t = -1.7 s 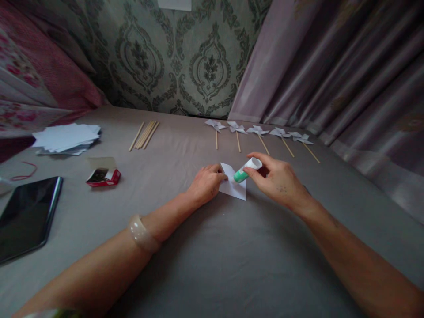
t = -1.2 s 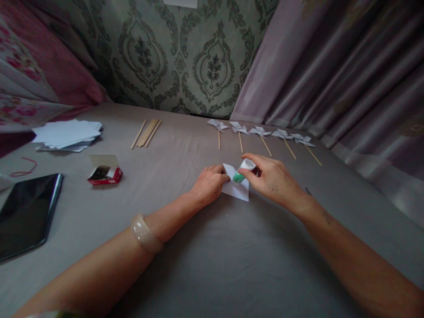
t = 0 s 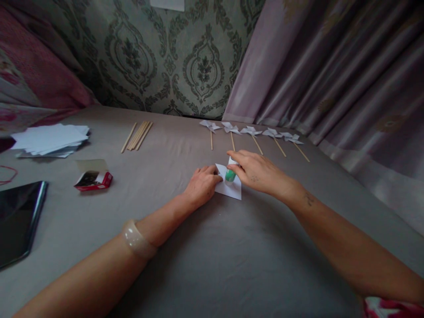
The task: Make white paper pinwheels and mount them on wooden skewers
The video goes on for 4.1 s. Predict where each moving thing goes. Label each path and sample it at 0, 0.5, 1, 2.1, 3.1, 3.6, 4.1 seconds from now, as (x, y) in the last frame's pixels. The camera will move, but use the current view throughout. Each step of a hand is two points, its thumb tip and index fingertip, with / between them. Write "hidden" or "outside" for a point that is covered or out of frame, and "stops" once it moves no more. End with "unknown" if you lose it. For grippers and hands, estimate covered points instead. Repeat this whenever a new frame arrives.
green and white glue stick: (231, 173) (252, 161) (270, 167) (284, 179) stops
left hand: (216, 181)/(223, 183) (216, 180)/(223, 181) (213, 176)/(218, 174) (216, 181)/(221, 176) (217, 182)/(223, 181) (217, 182)/(224, 182) (217, 185)/(224, 184)
right hand: (229, 166)/(225, 158) (261, 158)/(256, 151) (281, 170)/(270, 173) (274, 194)/(282, 188) (223, 197)/(222, 198) (227, 193)/(225, 196) (229, 189)/(228, 193)

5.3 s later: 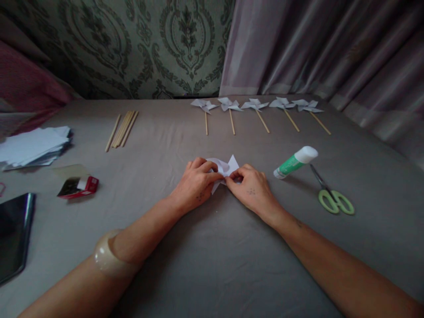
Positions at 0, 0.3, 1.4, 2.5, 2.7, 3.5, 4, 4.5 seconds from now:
left hand: (215, 179)/(228, 178) (214, 180)/(226, 179) (218, 182)/(224, 180) (220, 183)/(223, 181) (220, 184)/(222, 181) (220, 183)/(223, 182) (215, 176)/(220, 174) (205, 166)/(211, 164)
right hand: (229, 177)/(229, 181) (228, 177)/(229, 181) (227, 178)/(226, 179) (229, 176)/(223, 174) (228, 175)/(223, 175) (232, 178)/(223, 175) (229, 176)/(225, 180) (229, 177)/(224, 181)

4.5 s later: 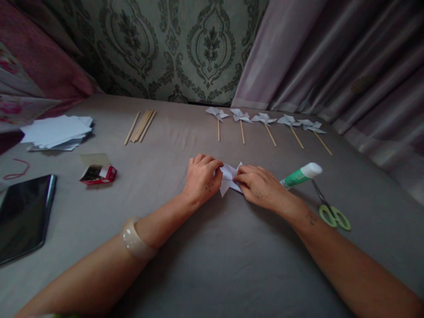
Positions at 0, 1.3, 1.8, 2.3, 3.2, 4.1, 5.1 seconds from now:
green and white glue stick: (299, 177) (313, 187) (325, 196) (318, 184) (273, 170) (234, 160) (225, 157)
white paper pinwheel without a stick: (228, 178) (238, 177) (237, 170) (234, 171) (232, 171) (230, 174) (229, 175)
left hand: (218, 169)/(223, 168) (238, 191)/(237, 189) (229, 182)/(229, 182) (227, 182)/(231, 180) (229, 179)/(228, 175) (225, 178)/(224, 176) (224, 178)/(224, 177)
right hand: (239, 182)/(233, 185) (322, 180)/(312, 176) (367, 158)/(348, 166) (305, 185)/(303, 177) (281, 163)/(281, 165) (229, 159)/(223, 142) (221, 157)/(215, 142)

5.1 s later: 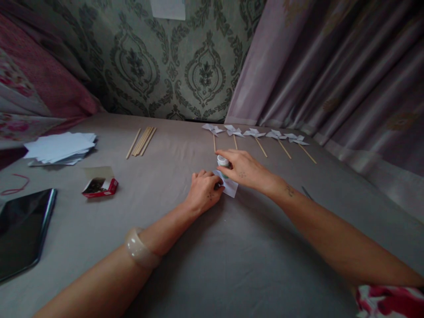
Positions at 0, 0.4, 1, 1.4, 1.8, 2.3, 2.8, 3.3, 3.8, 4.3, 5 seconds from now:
green and white glue stick: (223, 167) (220, 167) (241, 162) (241, 165) (232, 179) (180, 172) (132, 165) (137, 164) stops
left hand: (222, 187)/(222, 186) (222, 187)/(222, 186) (222, 187)/(222, 187) (233, 178)/(229, 167) (244, 184)/(235, 181) unknown
right hand: (219, 167)/(213, 153) (218, 171)/(208, 158) (242, 160)/(238, 147) (250, 169)/(249, 167) (234, 181)/(231, 186) (235, 182)/(227, 190) (244, 178)/(242, 180) (240, 188)/(235, 182) (240, 198)/(235, 188) (233, 201)/(231, 200) (234, 194)/(231, 197)

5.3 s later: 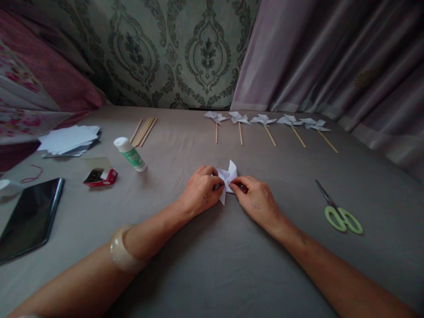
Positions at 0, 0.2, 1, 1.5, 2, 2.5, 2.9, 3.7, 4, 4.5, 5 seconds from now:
left hand: (221, 186)/(225, 188) (221, 186)/(225, 188) (222, 186)/(226, 187) (222, 186)/(226, 188) (222, 186)/(226, 188) (222, 186)/(226, 187) (212, 168)/(214, 170) (206, 164)/(208, 165) (206, 165)/(208, 165) (220, 181)/(223, 181) (221, 185)/(225, 187)
right hand: (232, 184)/(229, 186) (231, 185)/(230, 184) (231, 185)/(226, 186) (229, 186)/(225, 185) (230, 186)/(225, 186) (229, 187)/(227, 189) (229, 183)/(229, 188) (235, 179)/(231, 183) (242, 183)/(233, 180) (229, 187)/(228, 188) (231, 186)/(229, 184)

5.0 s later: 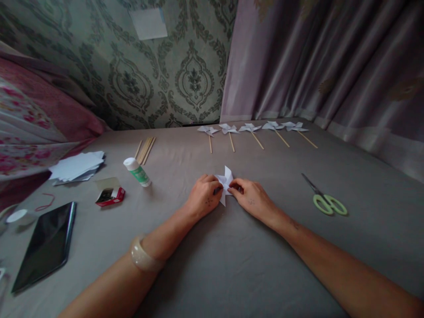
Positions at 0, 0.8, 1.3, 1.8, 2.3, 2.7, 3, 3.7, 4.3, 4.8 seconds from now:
green and white glue stick: (138, 173) (138, 173) (138, 173) (138, 173) (138, 173) (138, 173) (138, 173) (203, 146) (231, 181) (225, 182)
white paper pinwheel without a stick: (225, 185) (226, 183) (226, 182) (223, 182) (224, 182) (225, 184) (208, 184) (224, 185) stops
left hand: (221, 189)/(224, 191) (227, 192)/(227, 193) (230, 195)/(225, 197) (230, 198)/(227, 199) (230, 198)/(227, 203) (232, 201)/(227, 204) (232, 204)/(232, 194) (231, 202)/(226, 203) stops
right hand: (230, 190)/(228, 188) (230, 189)/(227, 190) (233, 187)/(226, 185) (231, 190)/(225, 189) (232, 188)/(224, 188) (215, 149)/(205, 147) (156, 183)/(155, 163) (198, 154)/(196, 154) (236, 179)/(231, 182) (228, 180)/(227, 186)

